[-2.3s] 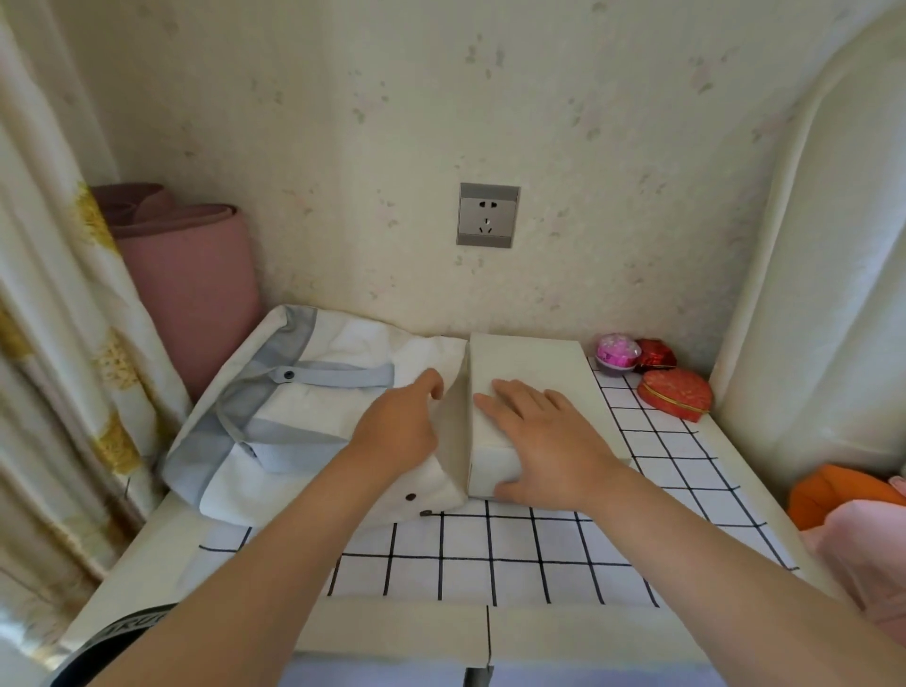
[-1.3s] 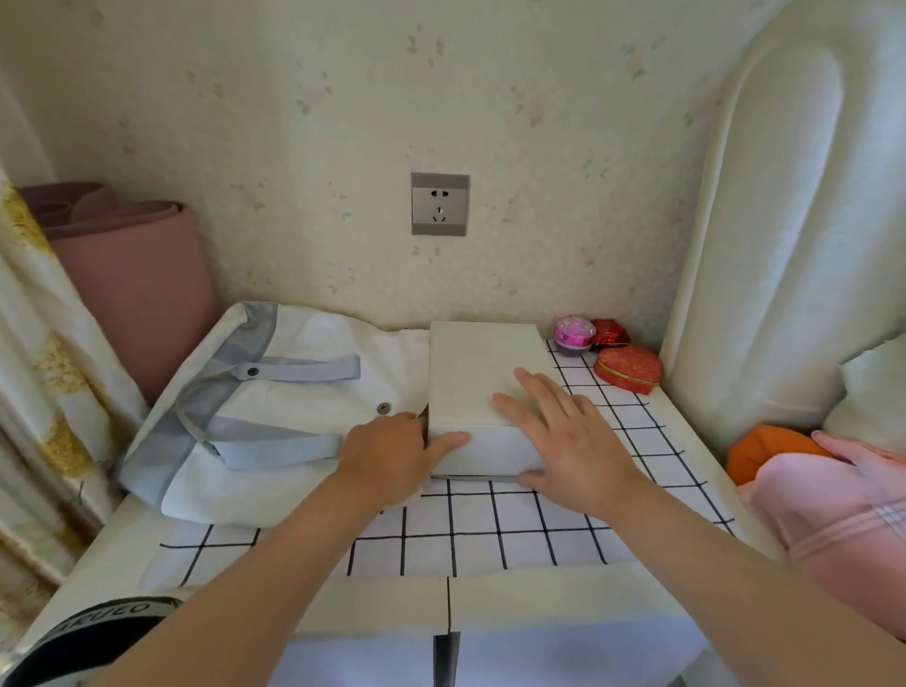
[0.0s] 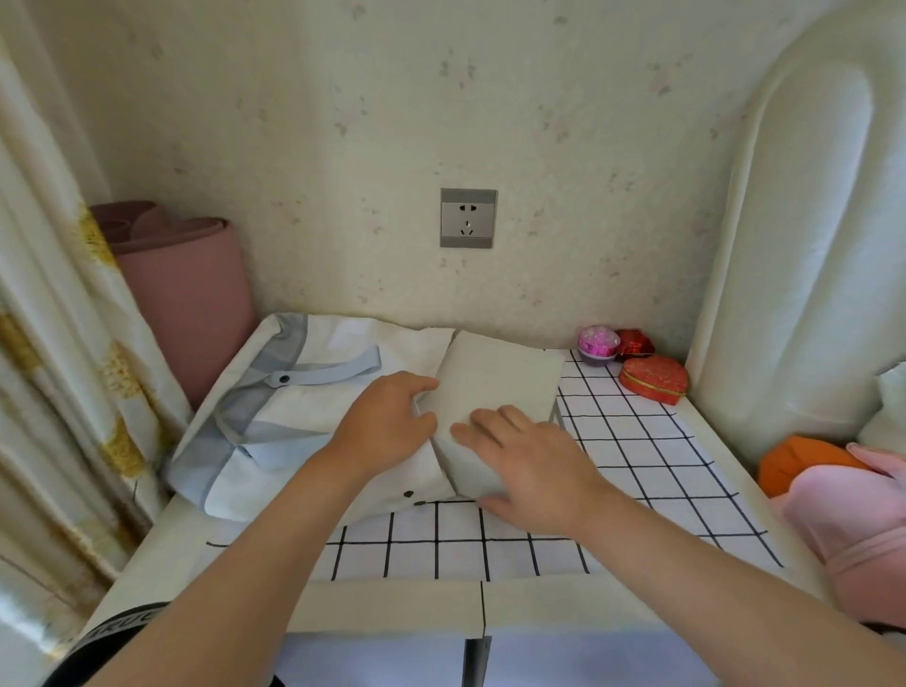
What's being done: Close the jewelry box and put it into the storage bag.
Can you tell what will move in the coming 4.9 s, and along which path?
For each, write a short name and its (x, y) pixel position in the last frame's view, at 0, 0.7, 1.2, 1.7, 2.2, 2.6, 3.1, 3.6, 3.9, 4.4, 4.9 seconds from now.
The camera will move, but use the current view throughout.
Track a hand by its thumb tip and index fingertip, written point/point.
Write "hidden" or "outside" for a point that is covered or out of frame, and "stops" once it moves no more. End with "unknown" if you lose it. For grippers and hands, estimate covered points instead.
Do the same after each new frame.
cream rectangular jewelry box: (498, 405) (488, 416) (477, 397) (452, 401) (419, 398) (426, 431) (435, 432) (425, 442) (436, 430) (510, 451) (518, 445)
white canvas bag with gray straps: (319, 414) (327, 410) (321, 400) (326, 380) (301, 376) (314, 393) (321, 405) (322, 401) (329, 398) (394, 413) (402, 415)
left hand: (432, 411)/(437, 376) (438, 375)/(446, 378) (428, 335)/(438, 358) (436, 329)/(442, 314) (382, 327)/(404, 310) (412, 378)/(429, 355) (441, 479)/(433, 384) (393, 491)/(394, 402) (394, 456)/(413, 407) (478, 492)/(485, 433) (516, 440)/(491, 389)
right hand: (477, 497)/(465, 430) (523, 354)/(543, 372) (509, 353)/(518, 334) (468, 343)/(471, 328) (438, 337)/(448, 326) (427, 356)/(436, 348) (450, 495)/(462, 392) (476, 471)/(430, 401) (470, 453)/(436, 395) (584, 500)/(525, 437) (547, 429)/(545, 412)

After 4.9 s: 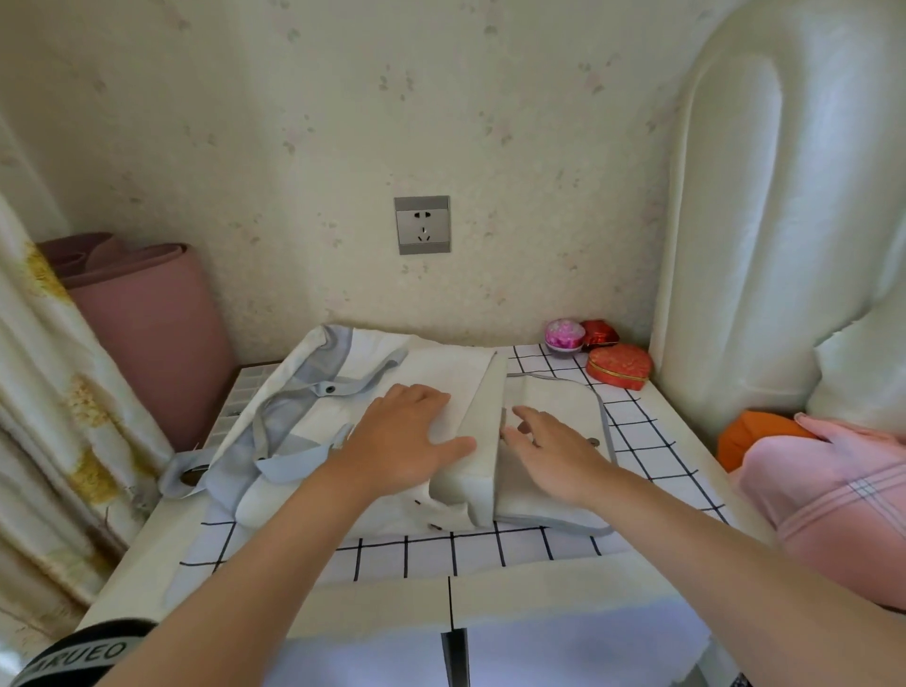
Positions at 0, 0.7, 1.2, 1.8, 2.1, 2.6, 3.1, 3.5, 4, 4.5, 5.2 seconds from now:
cream rectangular jewelry box: (481, 442) (461, 437) hidden hidden hidden hidden hidden hidden hidden hidden hidden
white canvas bag with gray straps: (361, 422) (349, 424) (344, 413) (316, 413) (317, 415) (333, 425) (340, 431) (340, 431) (327, 437) stops
left hand: (473, 437)/(451, 389) (422, 377)/(405, 406) (437, 344)/(415, 380) (406, 351)/(384, 384) (430, 371)/(442, 380) (440, 451)/(444, 391) (531, 455)/(533, 421) (501, 418)/(516, 409) (422, 432)/(404, 393) (421, 425)/(412, 397) (417, 437)/(412, 394)
right hand: (505, 424)/(507, 408) (460, 402)/(478, 392) (438, 378)/(475, 357) (396, 395)/(425, 390) (467, 387)/(459, 390) (451, 457)/(449, 419) (566, 443)/(587, 424) (546, 424)/(548, 414) (438, 396)/(443, 394) (427, 413)/(430, 409) (441, 413)/(435, 415)

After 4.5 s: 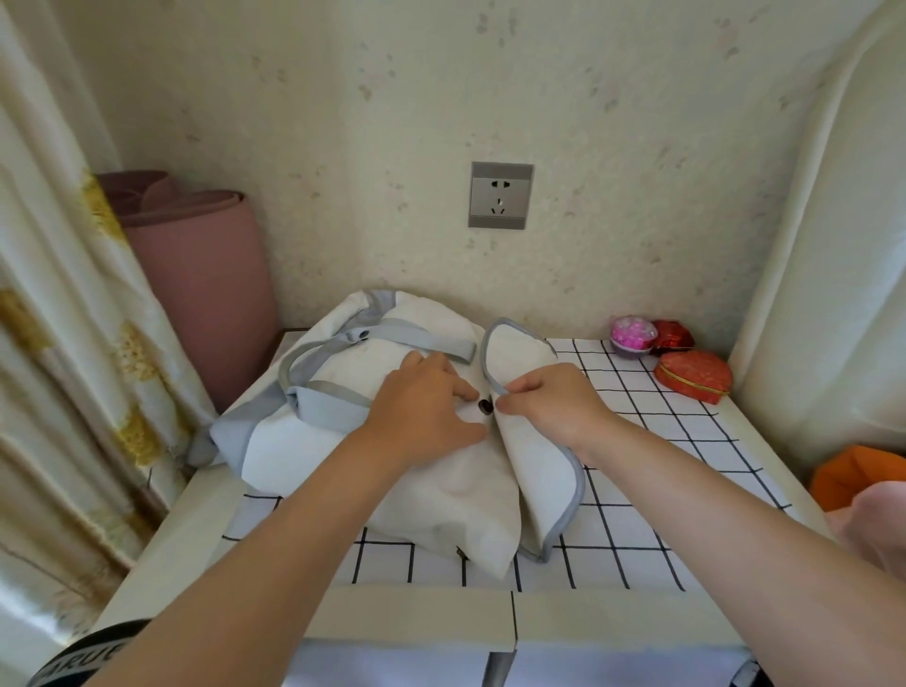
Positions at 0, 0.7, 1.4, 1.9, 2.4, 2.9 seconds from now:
left hand: (492, 421)/(481, 387) (488, 433)/(480, 384) (484, 433)/(482, 384) (484, 435)/(484, 390) (492, 421)/(486, 391) (485, 417)/(476, 365)
right hand: (497, 406)/(501, 403) (511, 408)/(504, 410) (508, 402)/(504, 412) (502, 407)/(505, 413) (502, 414)/(481, 409) (458, 420)/(473, 368)

